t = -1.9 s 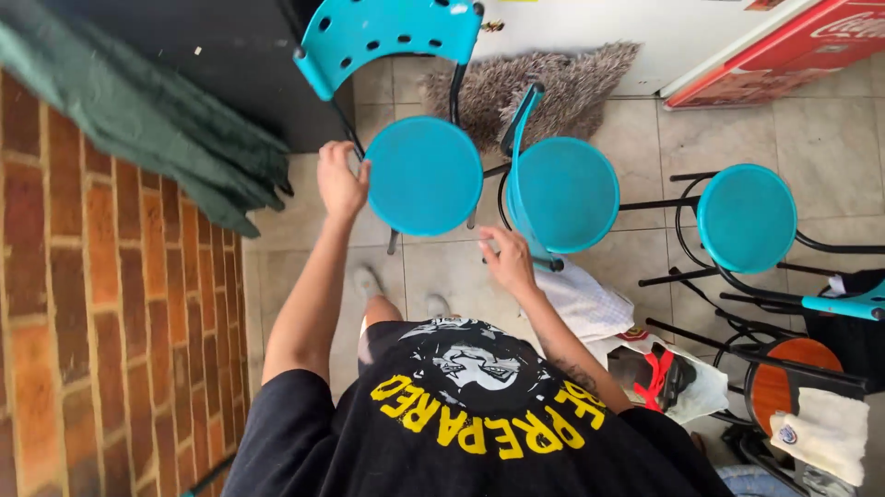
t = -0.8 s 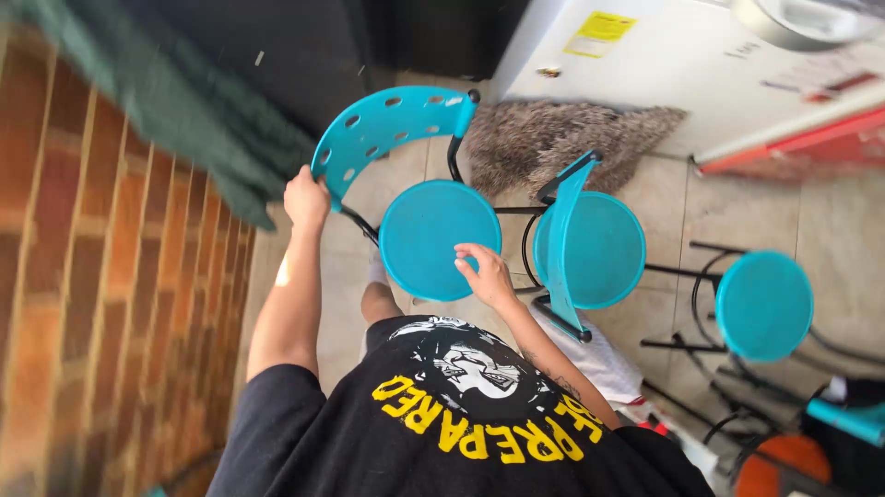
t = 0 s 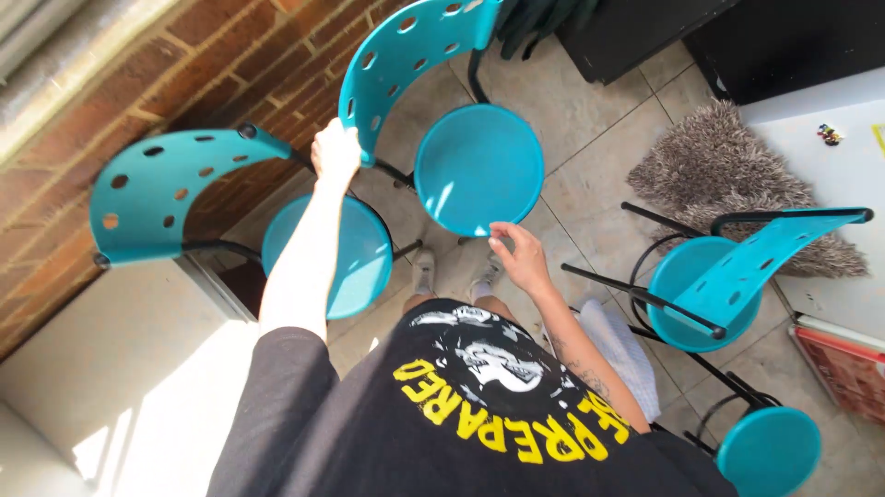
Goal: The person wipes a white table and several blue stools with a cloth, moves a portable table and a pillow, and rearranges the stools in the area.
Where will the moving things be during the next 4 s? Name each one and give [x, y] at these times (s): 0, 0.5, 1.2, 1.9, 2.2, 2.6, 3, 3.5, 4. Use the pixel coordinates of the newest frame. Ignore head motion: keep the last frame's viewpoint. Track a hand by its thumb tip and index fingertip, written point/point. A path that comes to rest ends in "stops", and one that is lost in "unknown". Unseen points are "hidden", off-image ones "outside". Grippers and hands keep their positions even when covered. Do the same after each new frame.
turquoise chair with perforated backrest: [477, 168] [437, 167] [433, 160] stops
turquoise chair with perforated backrest: [702, 293] [702, 293] [702, 293] [679, 265] [637, 189] [584, 105] [555, 68] stops
left hand: [351, 128]/[346, 131] [291, 93]/[277, 91] [618, 218]/[614, 193] [713, 192]/[709, 188] [656, 95]/[648, 90] outside outside outside [535, 203]/[523, 203]
right hand: [493, 238]/[492, 226] [505, 240]/[508, 230] [640, 263]/[646, 252] [720, 253]/[729, 247] [686, 173]/[692, 166] [666, 89]/[671, 83] [681, 26]/[683, 18] outside [567, 155]/[546, 147]

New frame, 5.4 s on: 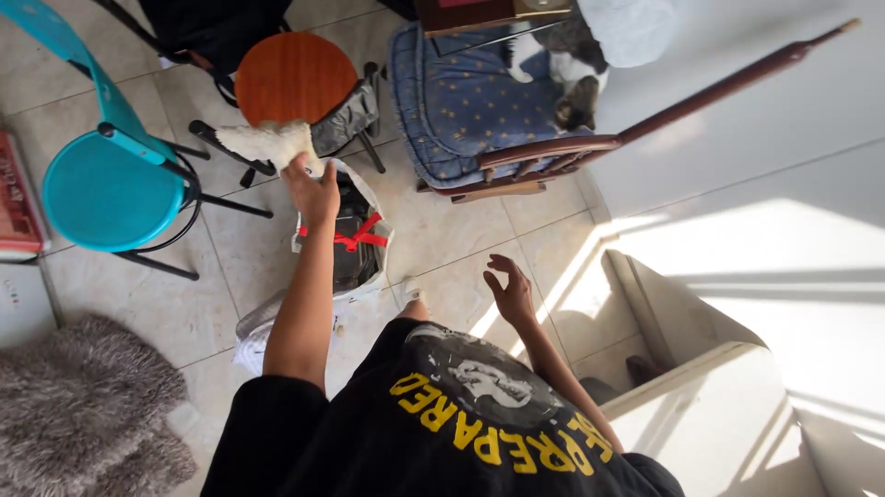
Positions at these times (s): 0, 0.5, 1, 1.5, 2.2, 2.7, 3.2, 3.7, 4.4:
white cleaning cloth: [274, 145] [276, 140] [299, 276] outside outside outside outside outside outside
left hand: [336, 162]/[311, 154] [290, 145]/[279, 137] [314, 279]/[291, 279] outside outside outside outside outside outside
right hand: [485, 270]/[492, 255] [447, 195]/[445, 178] [333, 248]/[334, 259] outside outside outside outside outside outside

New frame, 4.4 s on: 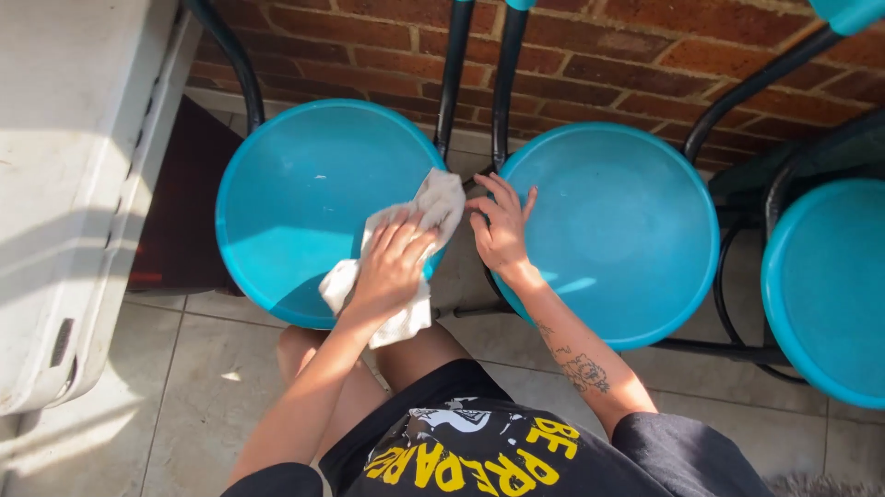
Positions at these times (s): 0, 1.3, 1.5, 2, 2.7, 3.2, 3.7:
white cleaning cloth: [401, 251] [616, 230] [572, 287] [673, 289] [835, 223] [792, 273] [866, 331]
left hand: [425, 248]/[439, 228] [641, 237]/[678, 223] [581, 310]/[619, 309] [668, 295]/[684, 278] [867, 225]/[871, 194] [800, 291]/[820, 276] [873, 348]/outside
right hand: [475, 210]/[469, 202] [721, 273]/[728, 259] [710, 252]/[720, 243] [781, 343]/[773, 337] outside [865, 370]/outside [842, 364]/[863, 336]

